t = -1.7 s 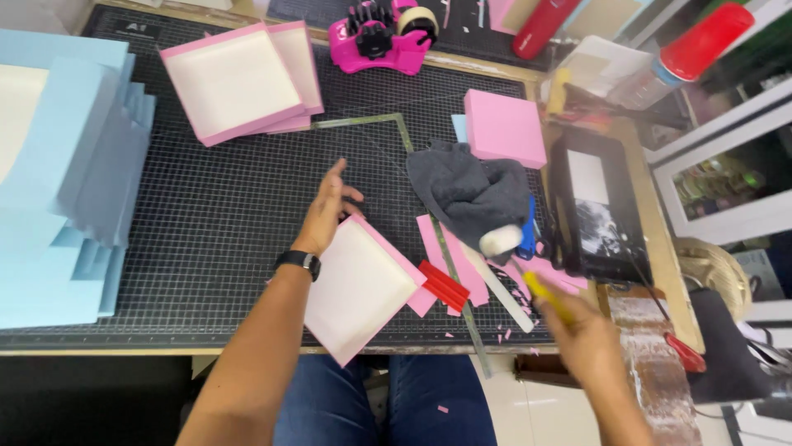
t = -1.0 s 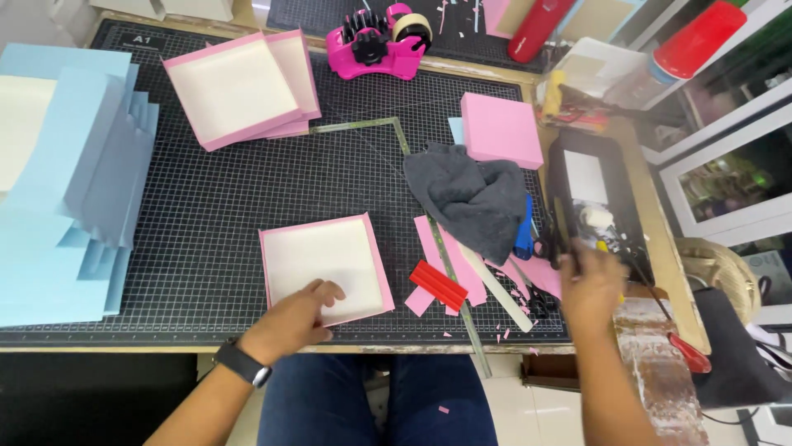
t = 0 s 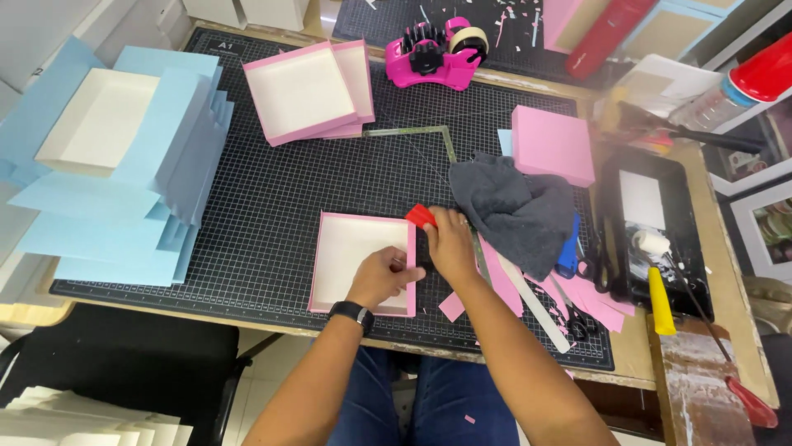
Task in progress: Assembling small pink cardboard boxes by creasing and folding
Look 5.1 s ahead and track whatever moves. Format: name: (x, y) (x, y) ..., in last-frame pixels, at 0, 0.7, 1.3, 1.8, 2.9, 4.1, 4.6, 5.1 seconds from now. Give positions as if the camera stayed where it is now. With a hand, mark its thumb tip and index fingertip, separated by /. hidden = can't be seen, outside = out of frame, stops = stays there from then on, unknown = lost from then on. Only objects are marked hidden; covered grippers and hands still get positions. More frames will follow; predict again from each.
pink cardboard box with white interior: (363, 263) (388, 256) (394, 253) (393, 250) (400, 246) stops
red plastic squeegee: (422, 217) (479, 262) (485, 271) stops
left hand: (421, 274)/(408, 263) (389, 318)/(392, 299) (416, 313)/(415, 310) (420, 306)/(412, 310) (375, 297)/(369, 289) (357, 299)/(355, 271) (352, 291)/(341, 279) (350, 293)/(343, 273)
right hand: (426, 225)/(429, 211) (484, 278)/(489, 250) (437, 280)/(443, 263) (433, 312)/(420, 304) (397, 299)/(395, 300) (401, 309)/(409, 277) (428, 302)/(435, 297) (471, 287)/(476, 264)

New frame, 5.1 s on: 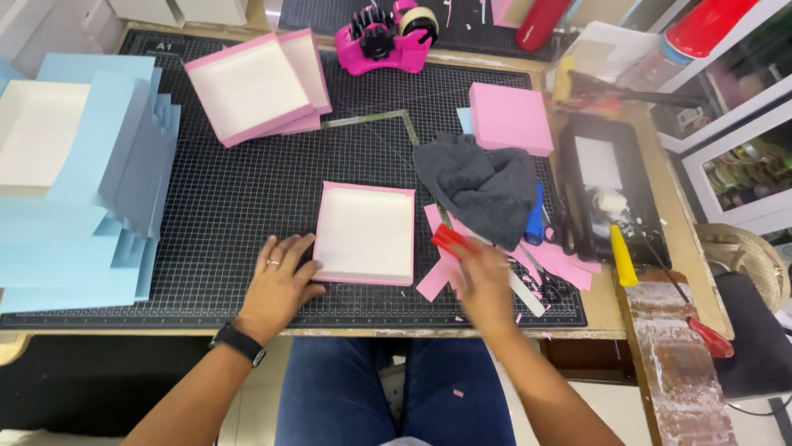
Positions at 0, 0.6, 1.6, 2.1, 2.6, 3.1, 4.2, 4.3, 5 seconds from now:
pink cardboard box with white interior: (365, 233) (345, 246) (344, 245) (344, 234) (345, 207) (361, 243) (361, 234) (365, 235) (366, 240)
white bone folder: (516, 284) (504, 276) (433, 250) (428, 261) (419, 262) (389, 268) (382, 273) (393, 260) (362, 311)
left hand: (326, 288)/(316, 269) (328, 290)/(302, 265) (304, 270)/(256, 247) (310, 263)/(258, 249) (328, 235)/(310, 220) (327, 297)/(297, 258) (337, 290)/(300, 256) (341, 286)/(304, 243) (343, 293)/(321, 242)
right hand: (445, 266)/(447, 243) (510, 297)/(506, 283) (444, 286)/(438, 245) (439, 287)/(429, 254) (429, 287)/(422, 256) (398, 292)/(388, 272) (403, 299)/(393, 297) (404, 286)/(395, 261) (387, 327)/(366, 314)

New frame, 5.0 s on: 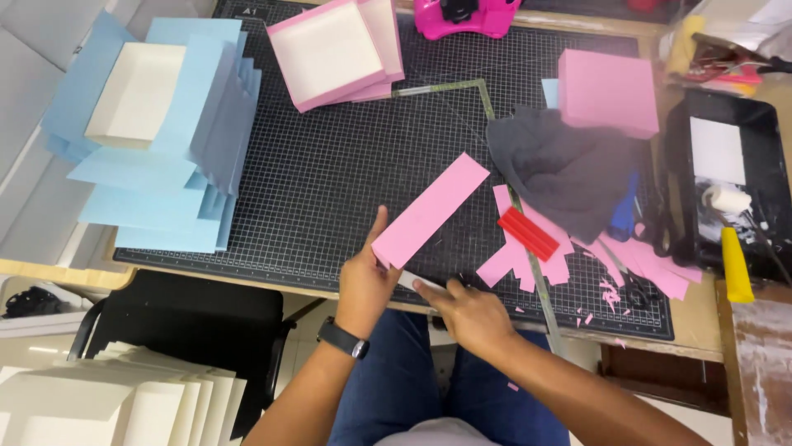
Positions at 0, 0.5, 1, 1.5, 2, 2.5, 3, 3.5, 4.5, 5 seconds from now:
pink cardboard box with white interior: (429, 212) (429, 212) (426, 211) (426, 210) (426, 208) (426, 214) (426, 210) (425, 209) (378, 222) (377, 223)
white bone folder: (417, 284) (415, 290) (442, 251) (429, 264) (448, 240) (421, 271) (416, 278) (421, 272) (422, 271) (463, 216)
left hand: (401, 263)/(384, 209) (404, 257)/(385, 212) (399, 252)/(378, 210) (400, 254)/(381, 211) (396, 253)/(378, 213) (393, 262)/(375, 218) (398, 258)/(379, 217) (396, 255)/(380, 215) (388, 262)/(392, 246) (387, 265)/(390, 248)
right hand: (441, 303)/(420, 287) (438, 318)/(418, 297) (455, 285)/(453, 280) (443, 294)/(440, 291) (454, 269)/(460, 259) (439, 303)/(434, 298) (430, 312)/(428, 303) (443, 302)/(437, 290) (457, 290)/(438, 279) (469, 227)/(465, 212)

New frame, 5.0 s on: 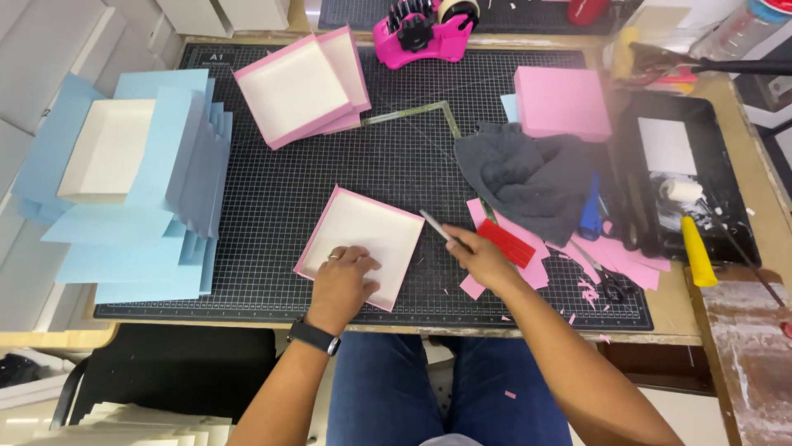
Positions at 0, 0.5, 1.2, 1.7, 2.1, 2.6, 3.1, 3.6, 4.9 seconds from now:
pink cardboard box with white interior: (360, 248) (361, 246) (374, 266) (379, 270) (381, 272) (386, 268) (373, 259) (373, 259) (377, 297)
white bone folder: (442, 232) (447, 247) (413, 202) (464, 272) (473, 239) (457, 246) (469, 250) (443, 268) (465, 242)
left hand: (374, 288)/(375, 270) (393, 298)/(401, 287) (414, 298)/(421, 266) (428, 284)/(419, 247) (431, 274)/(410, 240) (388, 342)/(394, 292) (428, 269)/(421, 262) (417, 257)/(418, 261) (404, 307)/(419, 272)
right hand: (449, 242)/(444, 227) (443, 244)/(439, 233) (426, 215)/(416, 204) (476, 286)/(466, 270) (478, 264)/(479, 236) (461, 270)/(460, 249) (475, 271)/(476, 244) (454, 283)/(440, 263) (440, 299)/(436, 238)

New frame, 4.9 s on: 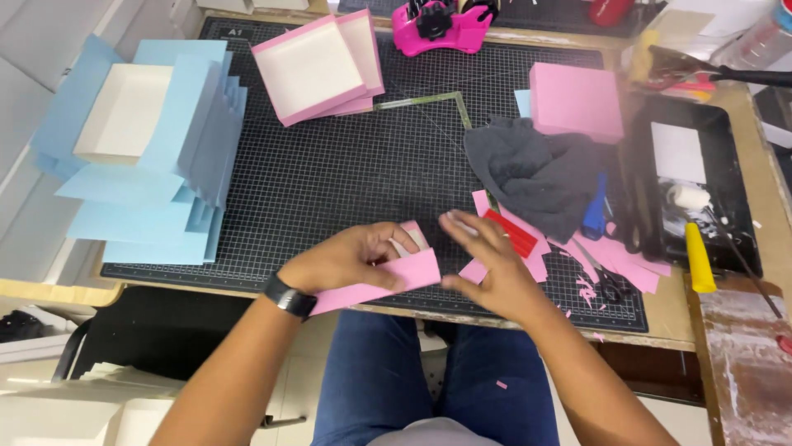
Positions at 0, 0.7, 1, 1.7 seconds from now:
pink cardboard box with white interior: (377, 275) (434, 337) (428, 330) (423, 256)
white bone folder: (468, 229) (491, 256) stops
left hand: (403, 287)/(421, 255) (421, 282)/(432, 252) (425, 271)/(434, 252) (402, 277)/(410, 237)
right hand: (439, 283)/(440, 222) (416, 295)/(419, 287) (418, 284)/(420, 277) (400, 302)/(392, 273)

